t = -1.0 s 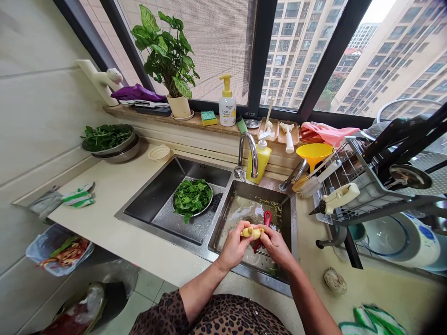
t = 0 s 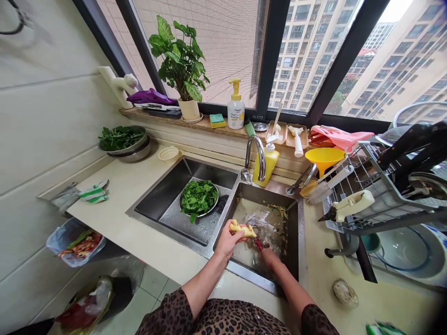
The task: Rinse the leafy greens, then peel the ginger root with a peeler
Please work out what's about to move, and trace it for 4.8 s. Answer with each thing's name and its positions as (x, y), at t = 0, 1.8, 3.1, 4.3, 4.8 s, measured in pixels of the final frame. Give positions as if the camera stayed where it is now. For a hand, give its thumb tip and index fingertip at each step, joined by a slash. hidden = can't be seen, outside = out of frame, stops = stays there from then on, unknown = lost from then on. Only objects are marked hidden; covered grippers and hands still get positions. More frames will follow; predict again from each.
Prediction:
long peeled ginger root: (242, 229) (248, 231) (255, 226) (254, 233) (246, 232)
red-handled peeler: (260, 245) (266, 234) (271, 246) (270, 229) hidden
left hand: (245, 230)/(237, 224) (250, 235)/(246, 227) (255, 228)/(248, 219) (255, 238)/(252, 229) (248, 237)/(243, 232)
right hand: (257, 250)/(257, 252) (262, 233)/(258, 233) (263, 239)/(262, 243) (264, 243)/(263, 237) unknown

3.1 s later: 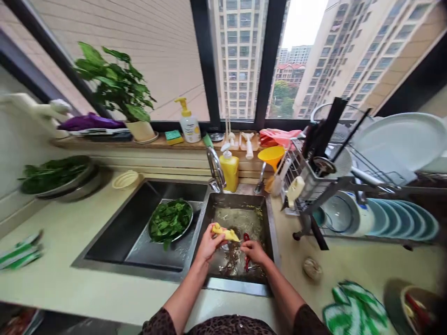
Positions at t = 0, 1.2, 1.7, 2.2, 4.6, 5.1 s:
long peeled ginger root: (226, 233) (220, 240) (214, 241) (221, 244) outside outside
red-handled peeler: (247, 248) (235, 231) hidden hidden outside (255, 240)
left hand: (225, 234)/(220, 227) (221, 245)/(219, 236) (217, 246)/(212, 242) (223, 249)/(218, 241) unknown
right hand: (238, 243)/(239, 247) (230, 247)/(231, 241) unknown

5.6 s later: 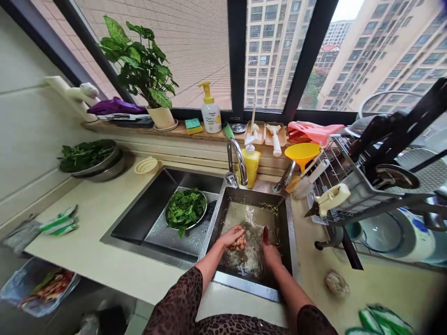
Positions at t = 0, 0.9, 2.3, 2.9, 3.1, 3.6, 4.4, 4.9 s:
stubby knobbly ginger root: (239, 244) (250, 256) (248, 253) (251, 254) (253, 260) (251, 248) stops
red-handled peeler: (265, 237) (268, 232) (271, 225) (280, 222) (283, 222) (275, 227) (285, 220) (293, 221)
left hand: (246, 233)/(245, 235) (257, 269)/(256, 256) (252, 270)/(253, 250) (254, 269)/(256, 251) (255, 272)/(258, 253) (254, 261)/(255, 241) (258, 267)/(253, 246) (257, 265)/(255, 253)
right hand: (260, 255)/(256, 251) (254, 244)/(254, 243) (255, 241)/(255, 240) (262, 235)/(263, 235) (263, 235)/(264, 236) (263, 237)/(261, 236) (267, 229)/(266, 228) (272, 227)/(271, 226)

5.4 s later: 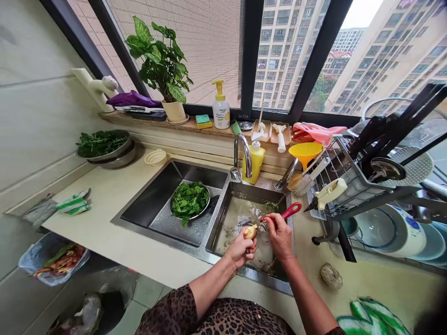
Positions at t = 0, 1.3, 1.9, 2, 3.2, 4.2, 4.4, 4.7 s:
stubby knobbly ginger root: (250, 233) (251, 244) (253, 242) (253, 240) (254, 242) (252, 238) (251, 241) (250, 244)
red-handled peeler: (286, 213) (268, 220) (271, 219) (276, 218) (274, 216) (287, 215) (268, 216) (267, 217)
left hand: (256, 250)/(254, 233) (245, 226)/(254, 236) (250, 226)/(256, 234) (252, 227)/(256, 234) (256, 229)/(258, 237) (251, 229)/(254, 236) stops
right hand: (266, 219)/(264, 219) (253, 232)/(251, 230) (259, 227)/(256, 221) (262, 225)/(261, 219) (261, 226)/(258, 223) (266, 221)/(265, 221) (255, 227)/(252, 222) (255, 228)/(252, 224)

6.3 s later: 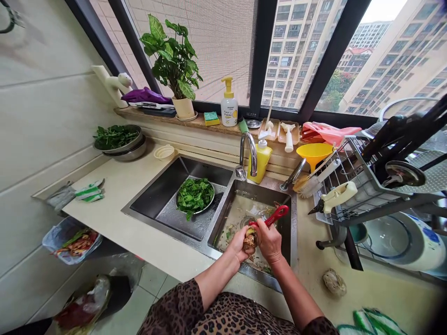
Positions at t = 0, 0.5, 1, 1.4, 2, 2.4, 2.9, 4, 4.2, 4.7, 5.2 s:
stubby knobbly ginger root: (250, 238) (253, 243) (254, 243) (255, 242) (256, 243) (258, 246) (256, 244) (253, 238) (253, 237) (252, 230) (254, 230)
red-handled peeler: (272, 218) (272, 216) (276, 217) (299, 215) (280, 218) (286, 213) (295, 215) (272, 220) (272, 220) (268, 219) (261, 230)
left hand: (250, 227)/(251, 235) (252, 227)/(256, 235) (258, 229)/(260, 239) (260, 226)/(262, 233) (260, 230)/(261, 236) (261, 231)/(262, 236) (262, 231)/(262, 236) (256, 227)/(256, 233) (255, 224)/(255, 232) (250, 218)/(253, 226) unknown
right hand: (260, 224)/(260, 222) (261, 225)/(260, 224) (266, 225)/(265, 223) (278, 219)/(276, 219) (267, 226)/(265, 224) (269, 222)/(268, 223) (273, 222)/(270, 219) (262, 233)/(257, 238) (261, 232)/(255, 235) (259, 229)/(255, 230) (255, 243)/(252, 245)

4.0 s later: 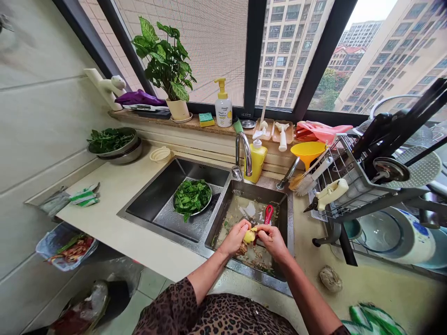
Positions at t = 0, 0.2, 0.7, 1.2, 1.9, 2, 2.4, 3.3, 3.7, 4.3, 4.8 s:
stubby knobbly ginger root: (249, 237) (249, 236) (248, 230) (250, 229) (253, 228) (253, 232) (254, 233) (249, 230) (249, 235) (246, 235) (243, 236)
red-handled peeler: (267, 219) (267, 218) (265, 218) (258, 229) (270, 213) (271, 214) (272, 214) (272, 223) (275, 219) (272, 214) (262, 218)
left hand: (251, 226)/(252, 233) (250, 224)/(251, 231) (246, 218)/(249, 225) unknown
right hand: (258, 232)/(253, 238) (256, 231)/(251, 234) (255, 228)/(252, 229) (252, 242)/(250, 244) (257, 228)/(253, 229) (261, 229)/(255, 230) (259, 231)/(256, 233) (261, 224)/(261, 223) (262, 223)/(262, 223) (254, 220)/(259, 221) (251, 222)/(250, 223)

